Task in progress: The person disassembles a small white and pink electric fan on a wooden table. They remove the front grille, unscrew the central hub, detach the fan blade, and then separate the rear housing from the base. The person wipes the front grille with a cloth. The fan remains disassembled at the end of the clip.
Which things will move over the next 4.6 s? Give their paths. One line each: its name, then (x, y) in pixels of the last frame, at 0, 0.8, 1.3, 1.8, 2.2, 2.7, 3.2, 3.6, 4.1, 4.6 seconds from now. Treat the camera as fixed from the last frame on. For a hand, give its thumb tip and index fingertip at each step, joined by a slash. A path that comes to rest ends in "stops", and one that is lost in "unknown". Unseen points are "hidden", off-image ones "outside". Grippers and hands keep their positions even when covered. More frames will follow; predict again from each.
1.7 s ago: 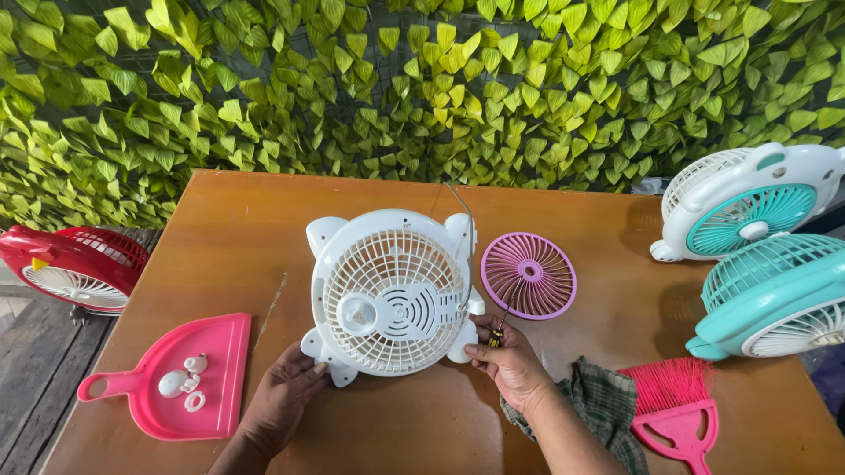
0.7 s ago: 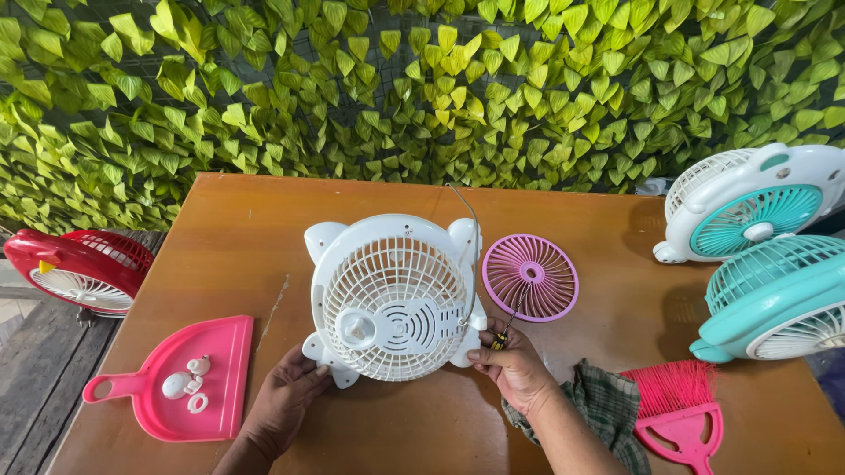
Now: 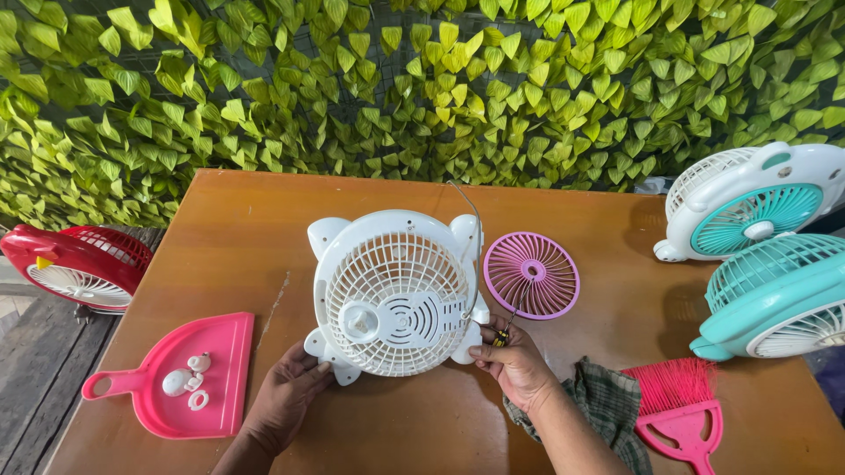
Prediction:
yellow and black screwdriver: (503, 330) (505, 329) (507, 330) (536, 345) (518, 323) (491, 312) (477, 321) stops
left hand: (326, 363)/(333, 336) (327, 360)/(336, 342) (329, 361)/(339, 346) (340, 348)/(343, 353) (350, 354)/(340, 367) stops
right hand: (474, 350)/(477, 322) (473, 345)/(475, 327) (469, 340)/(476, 328) (539, 356)/(545, 348) (507, 320)/(518, 324) (482, 304)/(500, 308) (475, 303)/(479, 293) (470, 308)/(469, 293) (468, 298)/(469, 278) (469, 310)/(496, 308)

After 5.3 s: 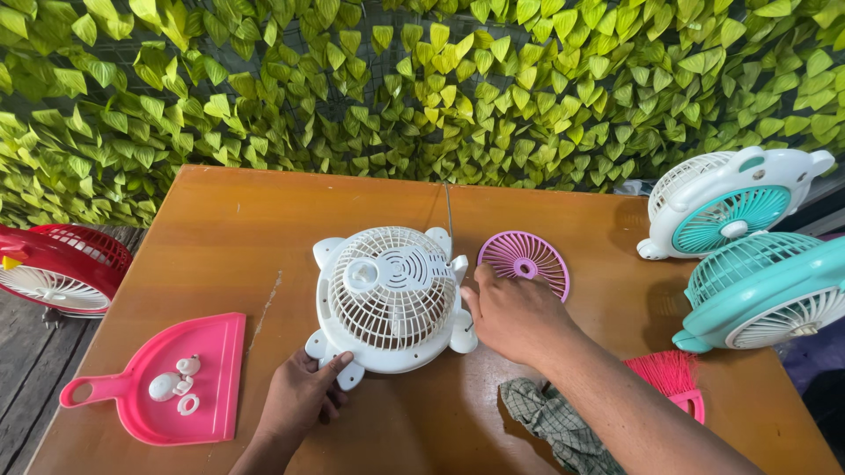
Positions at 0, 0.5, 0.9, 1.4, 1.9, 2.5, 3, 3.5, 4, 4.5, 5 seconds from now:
yellow and black screwdriver: (471, 325) (478, 318) (478, 318) (474, 321) (477, 318) (477, 316) (474, 321) (483, 308) (476, 323) (508, 334) (483, 350)
left hand: (349, 354)/(338, 367) (342, 359)/(340, 364) (342, 359)/(340, 363) (341, 361)/(341, 365) (330, 359)/(325, 351) (329, 366)/(324, 353) (331, 364)/(325, 353) (333, 366)/(327, 354) (347, 352)/(348, 362) (362, 364)/(367, 366) (358, 362)/(359, 359)
right hand: (480, 299)/(488, 289) (484, 307)/(487, 289) (476, 295)/(480, 286) (481, 296)/(491, 285) (476, 301)/(479, 277) (479, 306)/(481, 284) (473, 304)/(489, 295) (486, 306)/(480, 277) (473, 301)/(482, 296) (503, 329)/(508, 326) (476, 349)/(483, 339)

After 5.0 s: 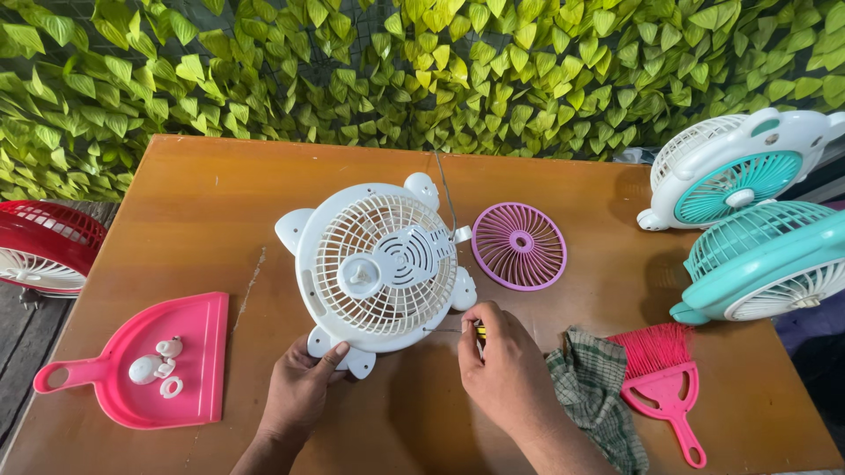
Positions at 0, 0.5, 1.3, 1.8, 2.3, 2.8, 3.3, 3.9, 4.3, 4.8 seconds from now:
yellow and black screwdriver: (473, 332) (458, 330) (443, 332) (449, 329) (437, 326) (430, 317) stops
right hand: (465, 331)/(473, 321) (453, 332)/(461, 322) (448, 344)/(450, 328) (450, 330)/(450, 309) (453, 323)/(445, 305) (434, 302)/(438, 285) (430, 294)/(443, 288) (434, 292)/(429, 273) (427, 293)/(429, 268) (433, 298)/(445, 287)

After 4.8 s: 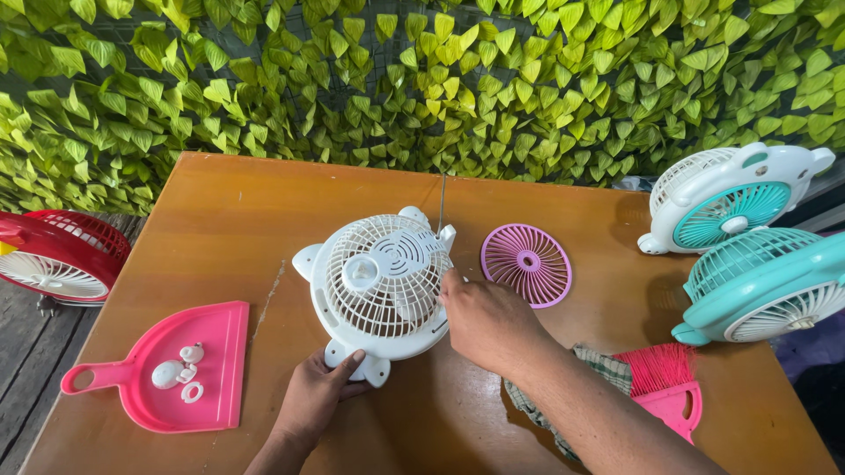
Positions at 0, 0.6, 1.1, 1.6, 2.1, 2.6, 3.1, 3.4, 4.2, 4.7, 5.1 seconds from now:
small white electric fan: (383, 286) (383, 286) (385, 287) (383, 288) (384, 289) (383, 290) (384, 288) (385, 288) (385, 288) (385, 288) (398, 303)
yellow and black screwdriver: (442, 323) (441, 323) (441, 325) (437, 327) (440, 326) (440, 326) (440, 327) (441, 327) (444, 326) (461, 303) (542, 324)
left hand: (358, 353)/(363, 356) (330, 339)/(354, 349) (332, 339)/(355, 350) (333, 340)/(357, 352) (334, 341)/(358, 352) (335, 342)/(358, 351) (336, 341)/(358, 353) (335, 340)/(358, 352) (335, 343)/(360, 356) (333, 343)/(357, 363) (413, 383)/(438, 418)
right hand: (450, 308)/(459, 299) (452, 304)/(465, 302) (446, 305)/(447, 285) (446, 315)/(458, 291) (448, 315)/(448, 271) (447, 311)/(459, 282) (445, 316)/(446, 288) (451, 318)/(454, 297) (447, 305)/(451, 278) (456, 295)/(458, 282) (570, 314)/(550, 320)

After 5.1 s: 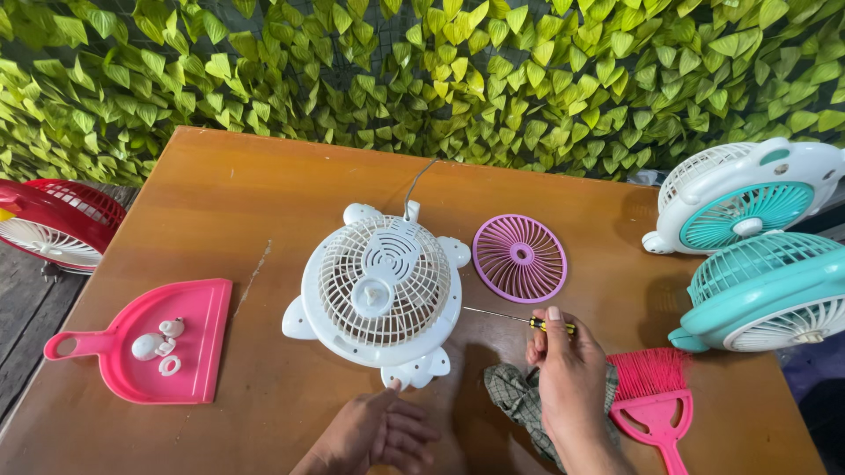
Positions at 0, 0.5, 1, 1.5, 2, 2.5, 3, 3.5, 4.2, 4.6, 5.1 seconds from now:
yellow and black screwdriver: (526, 321) (468, 386) (459, 327) (468, 329) (443, 326) (433, 324) (409, 330) stops
left hand: (391, 372)/(416, 409) (297, 318)/(303, 322) (349, 374)/(350, 389) (352, 358)/(361, 357) stops
right hand: (555, 312)/(535, 317) (482, 352)/(473, 362) (462, 306)/(452, 316) (478, 312)/(478, 319) (443, 312)/(450, 315) (435, 313)/(444, 307) (412, 313)/(415, 291) (403, 311)/(392, 283) (418, 309)/(427, 302) (406, 312)/(420, 311) (405, 308)/(409, 283)

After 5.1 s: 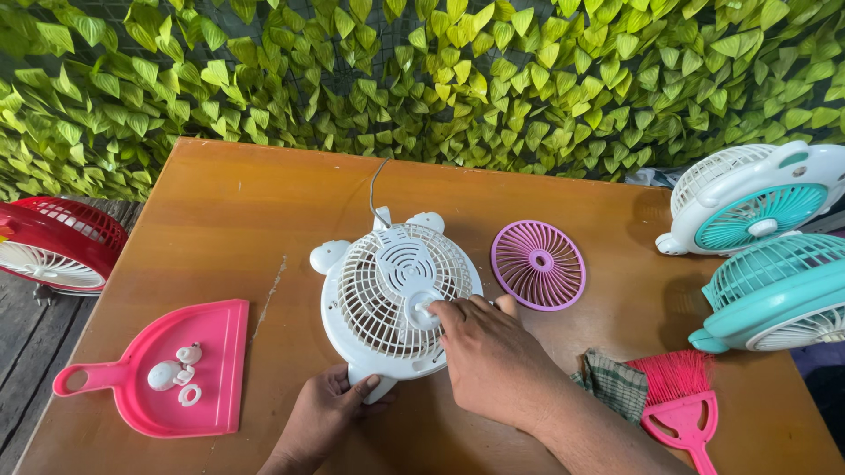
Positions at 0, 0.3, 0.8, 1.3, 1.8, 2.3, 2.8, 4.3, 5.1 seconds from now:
yellow and black screwdriver: (440, 356) (441, 355) (441, 355) (440, 356) (441, 356) hidden hidden (526, 326) (468, 371)
left hand: (374, 377)/(381, 379) (374, 377)/(381, 377) (374, 378)/(381, 376) (375, 376)/(383, 378) (375, 378)/(382, 378) (375, 378)/(382, 381) (375, 378)/(383, 380) (376, 373)/(380, 396) (314, 283)/(309, 271)
right hand: (438, 337)/(438, 309) (445, 340)/(442, 324) (444, 332)/(441, 306) (455, 348)/(467, 333) (454, 351)/(441, 310) (451, 348)/(452, 309) (437, 350)/(456, 343) (520, 324)/(517, 326) (457, 375)/(467, 391)

